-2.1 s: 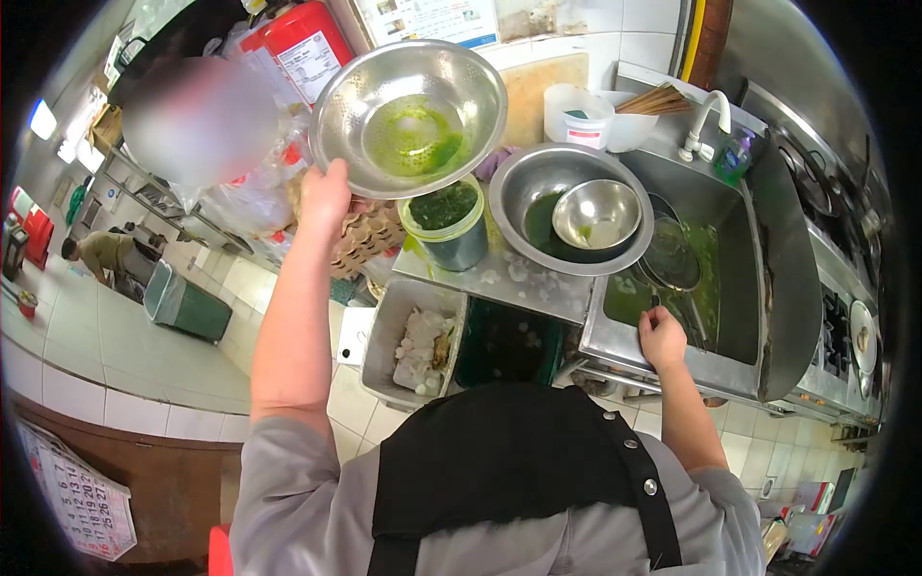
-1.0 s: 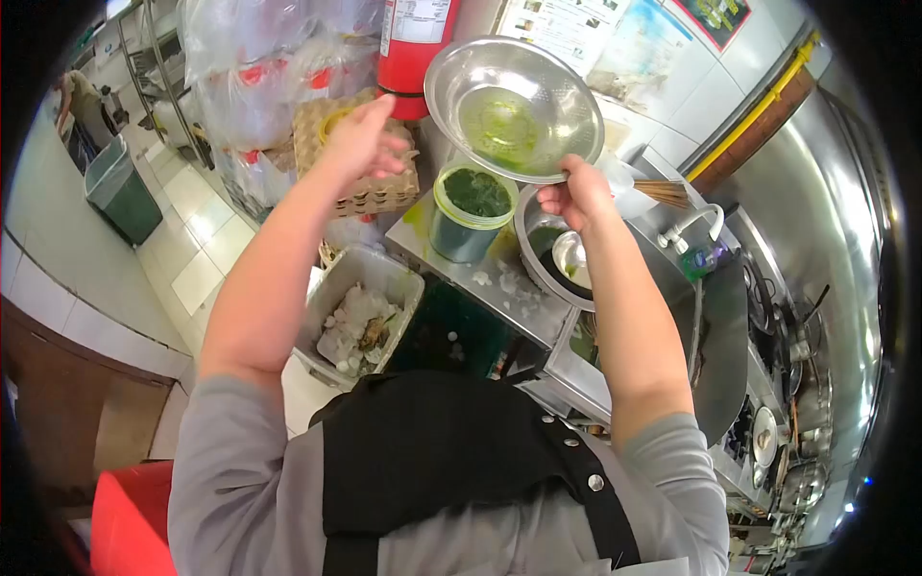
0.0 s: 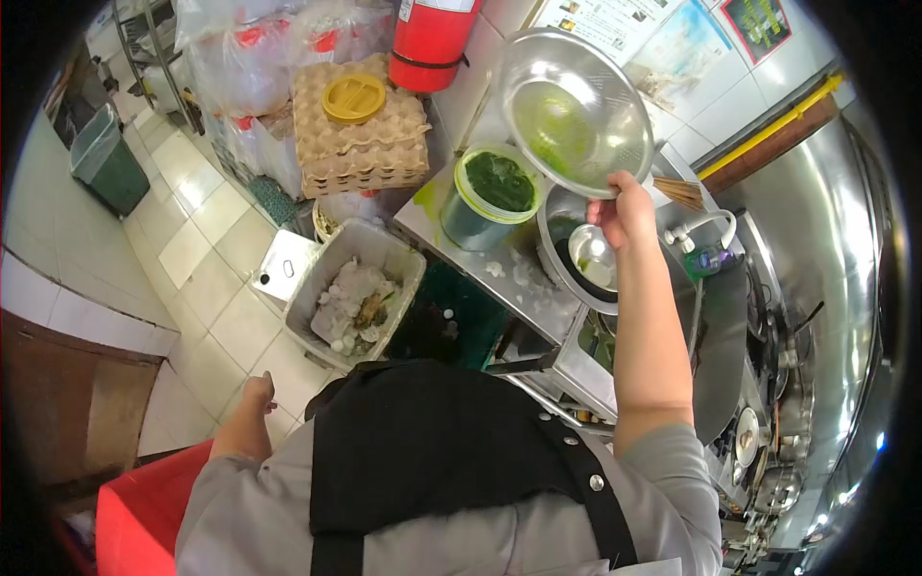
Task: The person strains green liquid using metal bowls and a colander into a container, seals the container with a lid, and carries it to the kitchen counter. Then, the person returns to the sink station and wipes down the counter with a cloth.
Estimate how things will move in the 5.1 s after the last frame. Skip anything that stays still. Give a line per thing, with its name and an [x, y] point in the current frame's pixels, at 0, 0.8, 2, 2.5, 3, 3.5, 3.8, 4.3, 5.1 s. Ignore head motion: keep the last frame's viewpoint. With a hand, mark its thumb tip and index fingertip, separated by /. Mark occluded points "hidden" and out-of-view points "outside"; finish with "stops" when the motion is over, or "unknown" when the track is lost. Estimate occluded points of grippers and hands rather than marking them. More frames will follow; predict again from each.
steel colander: [575, 114] [656, 153] [638, 303] stops
yellow lid: [353, 98] [353, 98] [354, 97] [371, 72] [506, 175] [541, 187] [539, 192] [515, 185] [513, 185]
plastic container of green liquid: [490, 199] [490, 199] [490, 199] [490, 199] [490, 199] [492, 225] [483, 220] [481, 228] [486, 228]
left hand: [267, 372]/[269, 391] [281, 330]/[278, 348] [336, 101]/[326, 122] [351, 66]/[346, 84] [494, 145]/[477, 147] [557, 207]/[543, 151] [540, 207]/[548, 158] [529, 157]/[538, 144] [503, 158]/[502, 150]
right hand: [611, 174]/[599, 180] [685, 215]/[671, 216] [677, 410]/[670, 407] [692, 368]/[685, 361] [574, 297]/[561, 292] [513, 263]/[526, 248] [497, 251]/[525, 232] [492, 246]/[532, 223] [498, 248]/[541, 220]

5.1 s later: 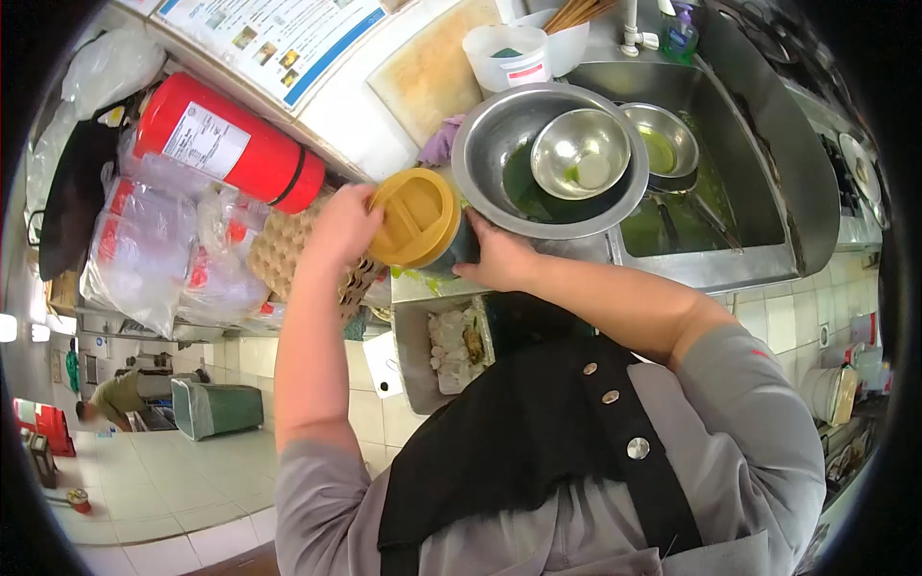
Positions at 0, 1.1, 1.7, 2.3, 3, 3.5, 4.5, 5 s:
yellow lid: [413, 217] [407, 211] [409, 256] [555, 360] [850, 355] hidden hidden hidden
plastic container of green liquid: [451, 248] [432, 236] [437, 275] [544, 348] [825, 382] [868, 390] hidden hidden
left hand: [384, 207]/[382, 195] [409, 211]/[393, 176] [401, 261]/[383, 216] [594, 401]/[535, 331] unknown
right hand: [467, 264]/[477, 200] [468, 267]/[476, 248] [478, 265]/[445, 304] [632, 339]/[569, 342] [854, 409]/[836, 393] unknown

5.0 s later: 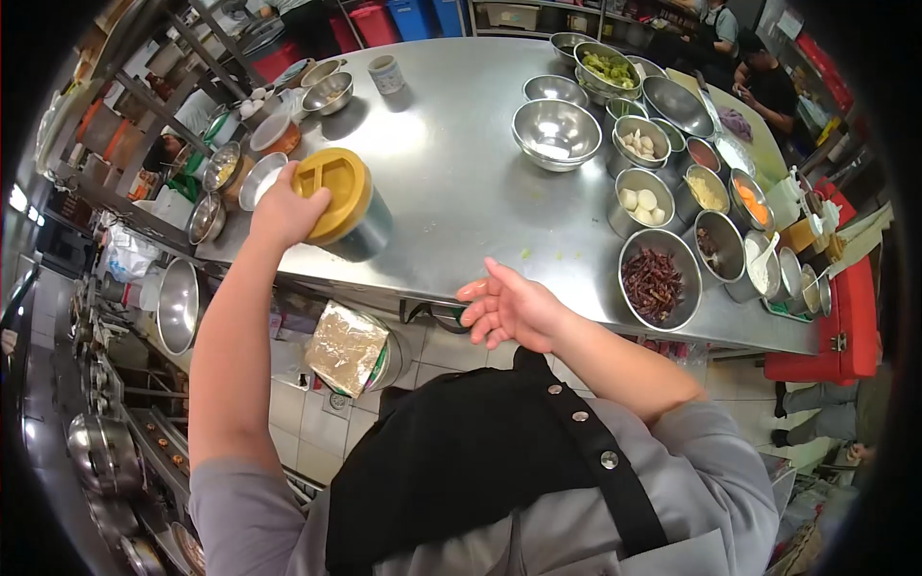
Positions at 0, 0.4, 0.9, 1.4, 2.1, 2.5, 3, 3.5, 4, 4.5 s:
yellow lid: [330, 194] [339, 150] [367, 93] [369, 84] stops
plastic container of green liquid: [356, 223] [356, 181] [378, 121] [382, 114] stops
left hand: [323, 193]/[292, 165] [338, 145]/[313, 134] [368, 86]/[349, 78] [449, 60]/[435, 33] [749, 441]/[774, 428] [754, 461]/[764, 451] [776, 429]/[782, 418] [691, 416]/[687, 392] [674, 406]/[671, 385] [511, 257]/[510, 246]
right hand: [491, 262]/[464, 300] [567, 249]/[532, 269] [604, 332]/[585, 338] [612, 484]/[600, 489] [618, 570]/[615, 570] outside [676, 561]/[678, 562] [726, 500]/[737, 491] [705, 483]/[709, 477] [676, 458]/[680, 454]

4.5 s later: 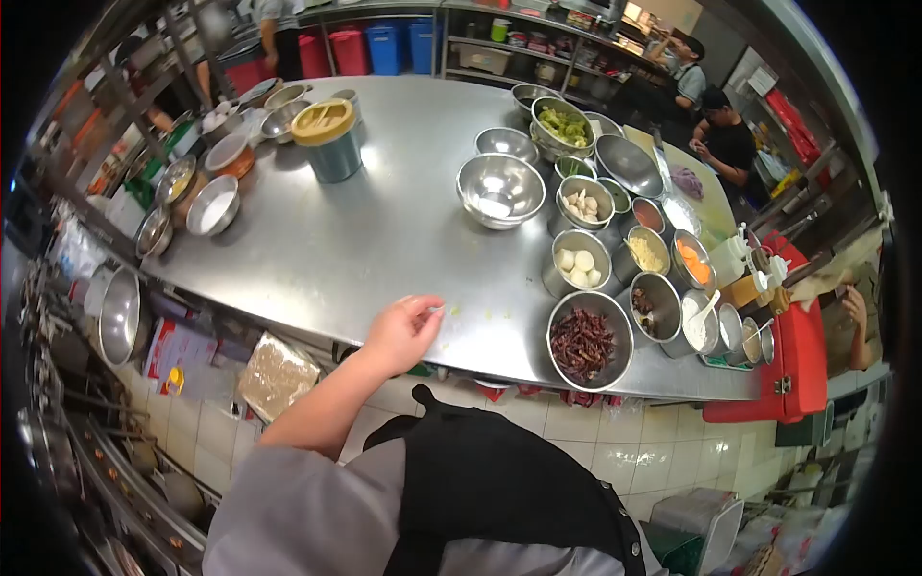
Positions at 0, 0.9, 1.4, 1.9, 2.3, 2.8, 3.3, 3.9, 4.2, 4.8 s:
steel bowl of green liquid: [533, 96] [533, 96] [533, 96] [533, 96] [539, 97] [521, 101] [475, 79] [605, 142] [746, 291] [810, 466]
left hand: [439, 317]/[439, 305] [432, 264]/[428, 252] [431, 200]/[420, 182] [502, 114]/[497, 99] [517, 116]/[522, 104] [511, 119]/[503, 110] [464, 98]/[451, 87] [559, 146]/[547, 132] [711, 297]/[718, 289] [795, 448]/[804, 443]
right hand: [610, 503]/[614, 499] [596, 523]/[601, 518] [606, 521]/[604, 521] [558, 558]/[557, 557] [535, 556]/[534, 556] [534, 555]/[532, 555] [550, 544]/[548, 544] outside outside outside

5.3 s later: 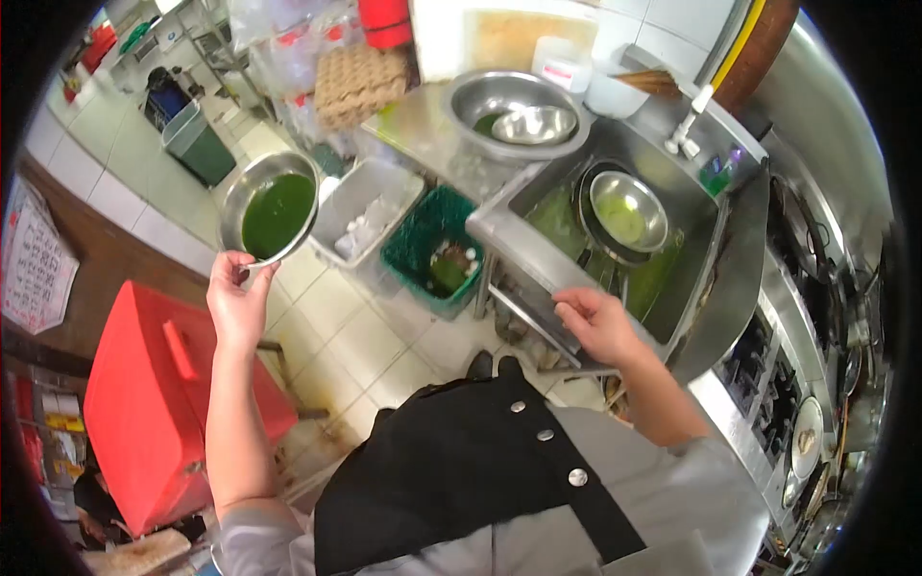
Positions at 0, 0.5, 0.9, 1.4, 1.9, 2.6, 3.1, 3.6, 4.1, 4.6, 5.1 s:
large steel basin: [516, 117] [516, 117] [509, 114] [559, 125] [575, 112] [508, 75] [486, 67] [524, 72] [560, 77] [598, 89] [585, 86]
small steel bowl: [533, 127] [533, 127] [533, 127] [565, 127] [580, 112] [496, 59] [503, 50] [412, 12] [365, 66] [452, 134] [468, 147]
steel bowl of green liquid: [271, 209] [362, 110] [390, 96] [431, 100] [446, 105] stops
left hand: [269, 265]/[251, 266] [353, 150]/[338, 143] [372, 128]/[362, 116] [411, 123]/[402, 111] [410, 114]/[398, 86] [467, 30]/[463, 26] [459, 28]/[468, 31] [379, 9]/[392, 3] [332, 77]/[341, 67] [423, 134]/[439, 124] [442, 150]/[451, 145]
right hand: [564, 308]/[561, 299] [561, 162]/[554, 178] [536, 139]/[530, 148] [582, 165]/[576, 170] [607, 155]/[599, 161] [543, 101]/[537, 109] [520, 83]/[513, 92] [566, 84]/[561, 98] [610, 95]/[602, 108] [642, 122]/[632, 133] [634, 112]/[627, 125]

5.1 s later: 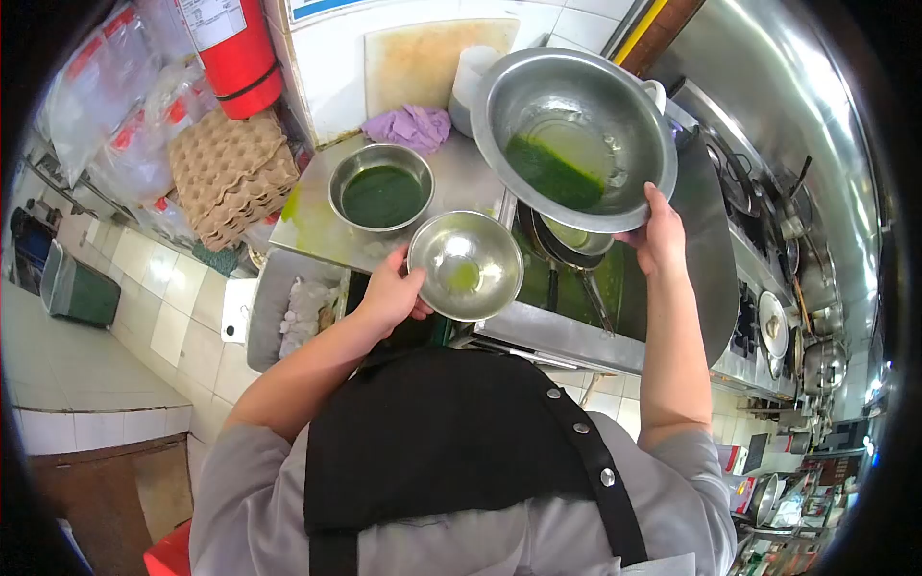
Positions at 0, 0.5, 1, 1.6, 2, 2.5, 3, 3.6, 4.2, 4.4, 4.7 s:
steel colander: [579, 238] [579, 238] [579, 238] [579, 238] [579, 238] [579, 238] [633, 209] [617, 207] [674, 193] [686, 194] [598, 182]
large steel basin: [572, 140] [515, 119] [448, 102] [443, 87] [454, 85] [460, 82] [461, 82] [413, 77] [378, 87] [368, 86] [344, 81]
small steel bowl: [464, 265] [463, 266] [463, 266] [464, 256] [529, 225] [619, 258] [615, 283] stops
left hand: [422, 269]/[418, 248] [363, 155]/[366, 161] [380, 126]/[389, 141] [368, 111]/[375, 123] [369, 107]/[373, 115] [378, 101]/[378, 106] [380, 102]/[375, 108] [321, 111]/[330, 127] [290, 124]/[298, 134] [284, 126]/[291, 140] [264, 127]/[276, 140]
right hand: [649, 185]/[632, 191] [601, 159]/[580, 165] [565, 189]/[551, 208] [510, 272]/[506, 273] [569, 255]/[557, 257] [632, 281]/[624, 285] [580, 240]/[573, 247] [583, 235]/[579, 234] [644, 205]/[645, 206] [659, 210]/[661, 204] [643, 188]/[640, 182]

